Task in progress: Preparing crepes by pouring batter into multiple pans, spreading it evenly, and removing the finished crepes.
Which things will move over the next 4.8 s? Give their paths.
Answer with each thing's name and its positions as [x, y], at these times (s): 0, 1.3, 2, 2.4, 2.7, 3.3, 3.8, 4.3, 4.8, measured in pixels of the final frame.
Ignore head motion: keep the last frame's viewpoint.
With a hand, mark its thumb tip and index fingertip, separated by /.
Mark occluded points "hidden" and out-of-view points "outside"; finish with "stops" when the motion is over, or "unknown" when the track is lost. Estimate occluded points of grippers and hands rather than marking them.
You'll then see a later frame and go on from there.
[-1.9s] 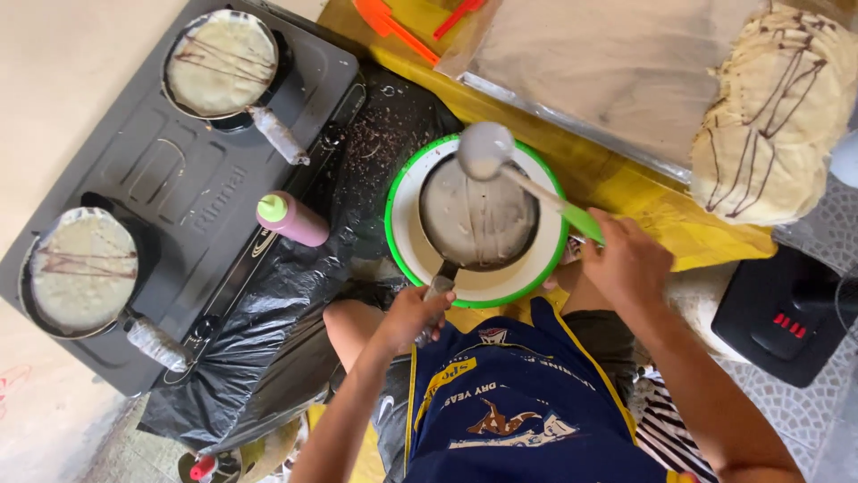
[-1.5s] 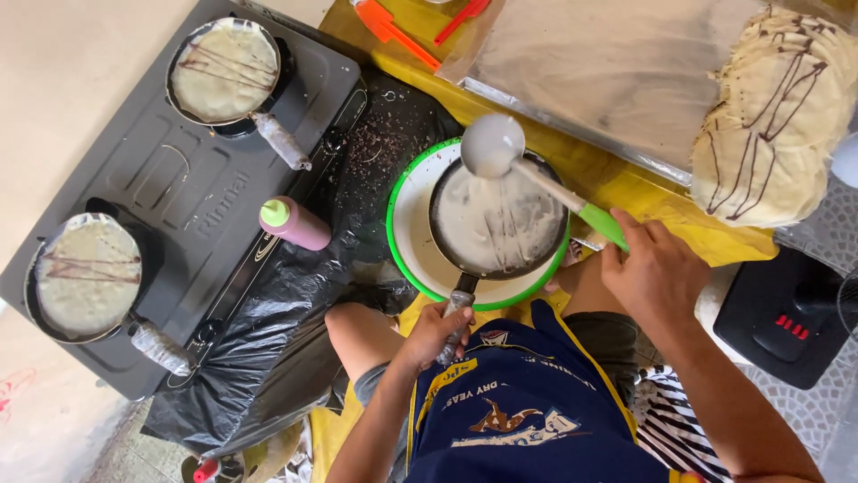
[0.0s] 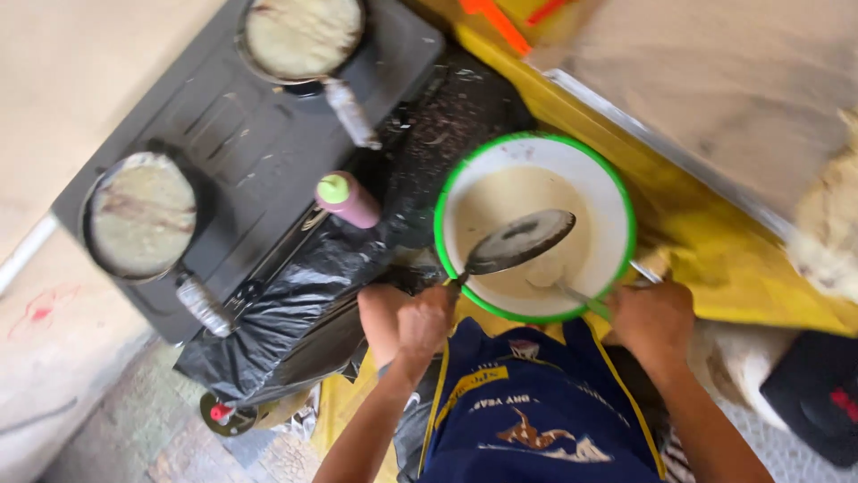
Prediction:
small black frying pan with wrapped handle: [520, 241] [308, 28] [305, 44] stops
small black frying pan with wrapped handle: [303, 32] [733, 130] outside outside outside [293, 244] [280, 284] [520, 267] [456, 236]
ladle with green handle: [574, 294] [589, 304] stops
pink squeeze bottle with green cap: [349, 200] [349, 200] [349, 200] [349, 200] [349, 200] [367, 200] [387, 200] [598, 287] [596, 257]
left hand: [445, 294]/[442, 302] [332, 77]/[359, 89] [461, 269]/[498, 297] [489, 281]/[514, 302] [550, 317]/[544, 334] [399, 338]/[356, 321] [347, 383]/[347, 403] [501, 358]/[494, 371] [452, 351]/[439, 371]
right hand: [616, 303]/[615, 301] [778, 282]/[726, 261] outside outside outside [420, 265]/[418, 303] [375, 211]/[393, 155] [579, 307]/[580, 261] [563, 269]/[582, 216]

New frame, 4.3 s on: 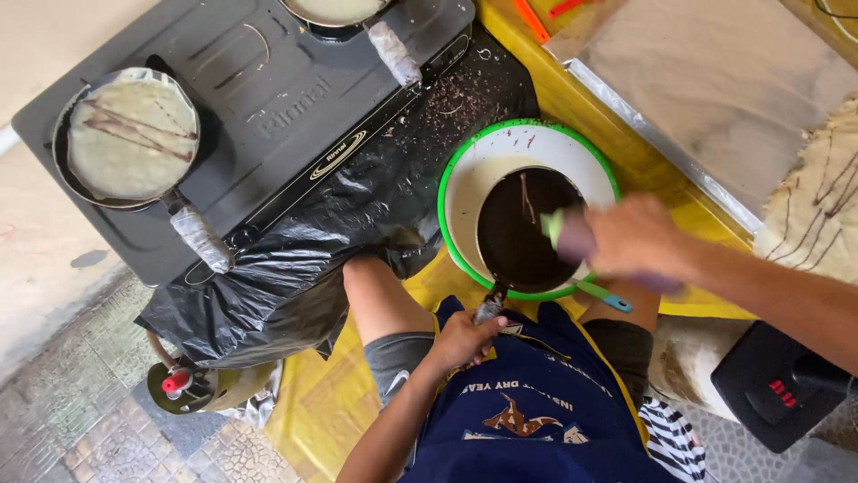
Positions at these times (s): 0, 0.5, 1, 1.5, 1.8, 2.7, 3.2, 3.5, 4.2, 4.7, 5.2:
small black frying pan with wrapped handle: [532, 229] [480, 180] [202, 237] [499, 184] [519, 187] [529, 160] [553, 131] [608, 175] [616, 190] [653, 201] [612, 189]
ladle with green handle: [593, 290] [593, 290] [593, 290] [576, 268] [611, 250] [611, 177] [625, 196] [610, 204] [654, 210] [631, 203] [654, 217]
pink squeeze bottle with green cap: [610, 248] [619, 211] [355, 155] [368, 156] stops
left hand: [504, 320]/[493, 334] [465, 302]/[449, 322] [318, 362]/[311, 360] [456, 285]/[431, 299] [452, 274]/[424, 282] [473, 235]/[469, 263] [520, 247]/[521, 264] [533, 236]/[528, 264] [532, 283]/[520, 301] [543, 296]/[531, 314] [517, 282]/[505, 293]
right hand: [593, 264]/[592, 226] [590, 219]/[607, 175] [343, 187]/[364, 128] [609, 280]/[612, 286] [657, 267]/[659, 281] [675, 238]/[684, 205] [699, 263]/[711, 230] [669, 261]/[680, 231] [715, 271]/[725, 246] [694, 261]/[702, 235] [713, 283]/[721, 263]

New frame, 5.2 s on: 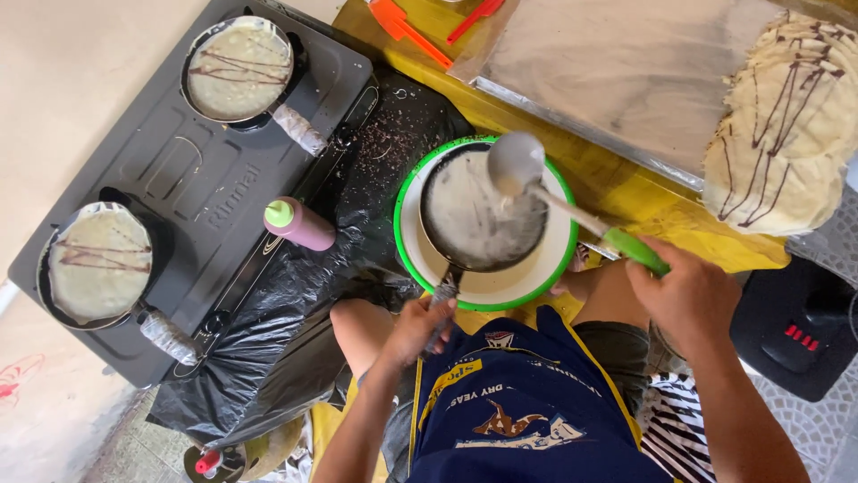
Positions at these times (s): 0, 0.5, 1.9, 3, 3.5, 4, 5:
small black frying pan with wrapped handle: [484, 209] [488, 222] [475, 243] [96, 252] [97, 257] stops
small black frying pan with wrapped handle: [95, 264] [95, 264] [74, 280] [546, 161] [843, 91] [852, 72] [195, 330]
ladle with green handle: [570, 209] [538, 266] [555, 281] stops
left hand: [454, 304]/[448, 317] [411, 301]/[402, 308] [418, 311]/[420, 312] [206, 334]/[201, 291] unknown
right hand: [633, 261]/[640, 238] [569, 285]/[569, 275] [147, 333]/[174, 343] [630, 288]/[583, 260] [785, 222]/[846, 189] [815, 199]/outside [287, 242]/[297, 202]

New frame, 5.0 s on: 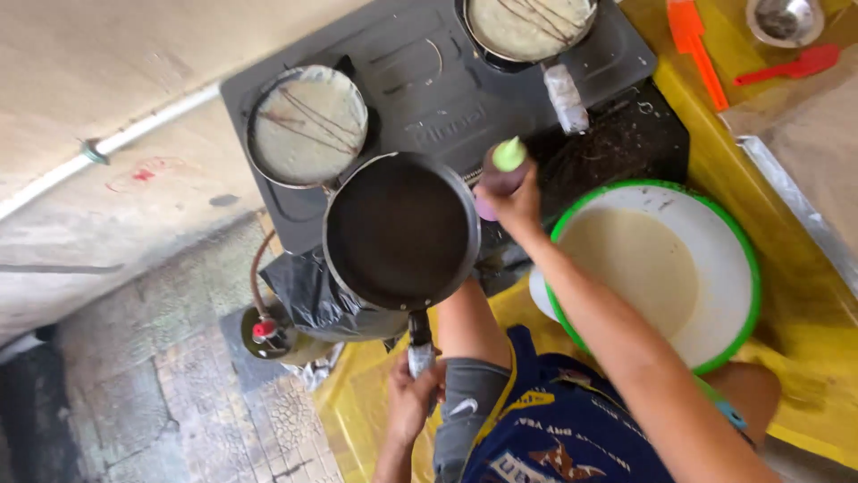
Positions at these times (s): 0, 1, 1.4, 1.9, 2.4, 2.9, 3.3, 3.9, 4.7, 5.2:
small black frying pan with wrapped handle: [401, 231] [647, 291] [461, 207] [441, 196] [695, 290] [784, 370] [799, 381] [637, 268] [666, 265] [663, 233]
ladle with green handle: [717, 400] [717, 400] [717, 400] [717, 400] [717, 400] [713, 388] [710, 379] [704, 364] [778, 344] [837, 295]
pink squeeze bottle with green cap: [500, 177] [776, 413] [588, 186] [500, 178] stops
left hand: [445, 362]/[438, 358] [582, 378]/[566, 392] [420, 341]/[437, 361] [384, 344]/[402, 372] [594, 370]/[578, 389] [669, 411]/[645, 428] [679, 423]/[653, 434] [590, 355]/[559, 372] [600, 310]/[578, 328] [594, 295]/[585, 321]
right hand: [485, 190]/[516, 158] [728, 405]/[733, 347] [564, 207]/[606, 158] [616, 169]/[598, 141] outside outside outside [693, 380]/[722, 366] [829, 419]/[848, 383] outside

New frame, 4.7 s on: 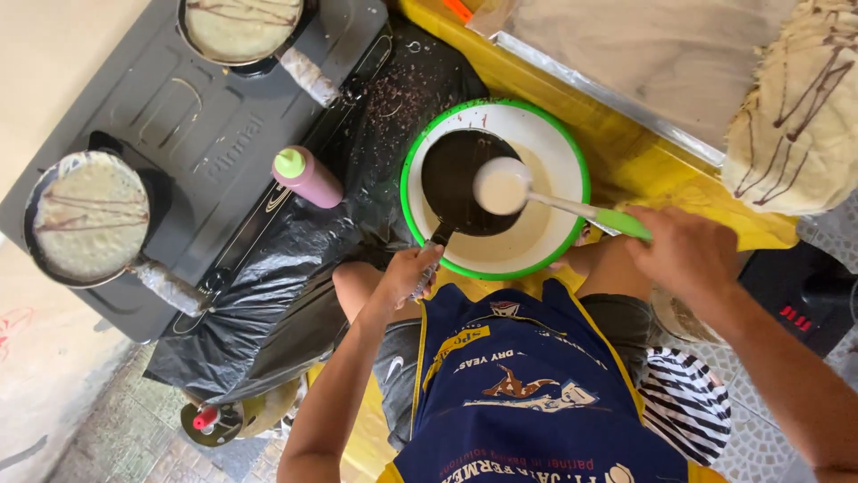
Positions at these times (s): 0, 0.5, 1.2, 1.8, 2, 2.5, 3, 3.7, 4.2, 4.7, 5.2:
small black frying pan with wrapped handle: [472, 182] [452, 158] [510, 157] [521, 174] [529, 170] [477, 187] [505, 195] [496, 197] [486, 187] [503, 163] [491, 149]
ladle with green handle: [563, 204] [554, 149] [543, 180] [591, 162] [583, 168] [589, 200] [549, 245] [565, 246] stops
left hand: [442, 247]/[435, 271] [427, 239]/[435, 263] [474, 224]/[480, 252] [477, 258]/[472, 277] [486, 263]/[481, 281] [443, 260]/[418, 268] [420, 247]/[417, 266] [436, 250]/[411, 251] [428, 249]/[405, 250] [465, 265]/[450, 269] [420, 236]/[437, 268]
right hand: [627, 241]/[628, 205] [631, 197]/[623, 166] [618, 231]/[612, 203] [643, 223]/[651, 192] [647, 226]/[654, 197] [627, 236]/[631, 223] [568, 257]/[569, 254] [560, 194]/[570, 171] [547, 157]/[544, 151] [594, 181]/[599, 171] [635, 86]/[624, 69]

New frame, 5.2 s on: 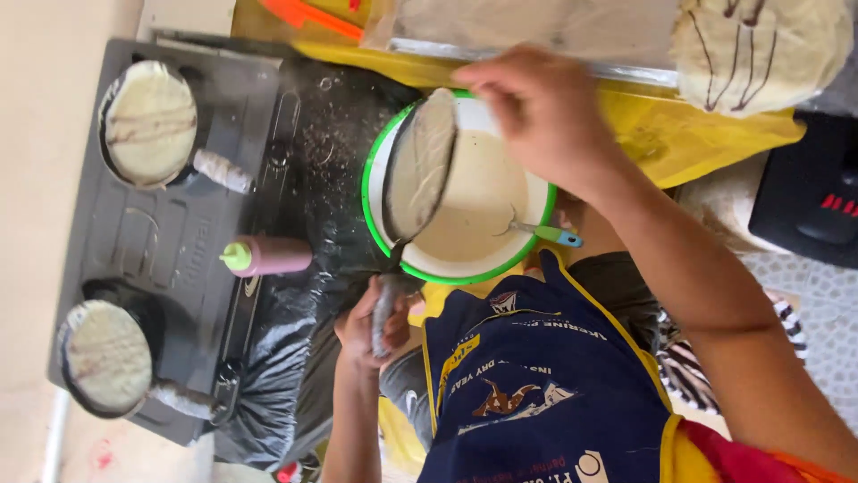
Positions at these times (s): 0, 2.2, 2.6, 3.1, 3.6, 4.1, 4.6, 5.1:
small black frying pan with wrapped handle: [147, 125] [545, 80] outside outside [229, 288] [230, 362] [442, 232] [439, 221]
small black frying pan with wrapped handle: [420, 166] [162, 143] stops
pink squeeze bottle with green cap: [268, 255] [268, 255] [268, 255] [268, 255] [273, 250] [277, 246] [471, 211] [539, 258]
left hand: [376, 281]/[401, 307] [238, 193]/[268, 197] [431, 257]/[452, 271] [479, 250]/[483, 250] [380, 342]/[370, 327] [318, 427]/[326, 434] [457, 332]/[453, 350] [447, 327]/[443, 340]
right hand: [485, 93]/[462, 84] [633, 207]/[591, 196] [798, 119]/outside [777, 63]/[824, 27] [365, 282]/[370, 294] [274, 267]/[278, 213] [481, 247]/[477, 202] [520, 280]/[514, 221]

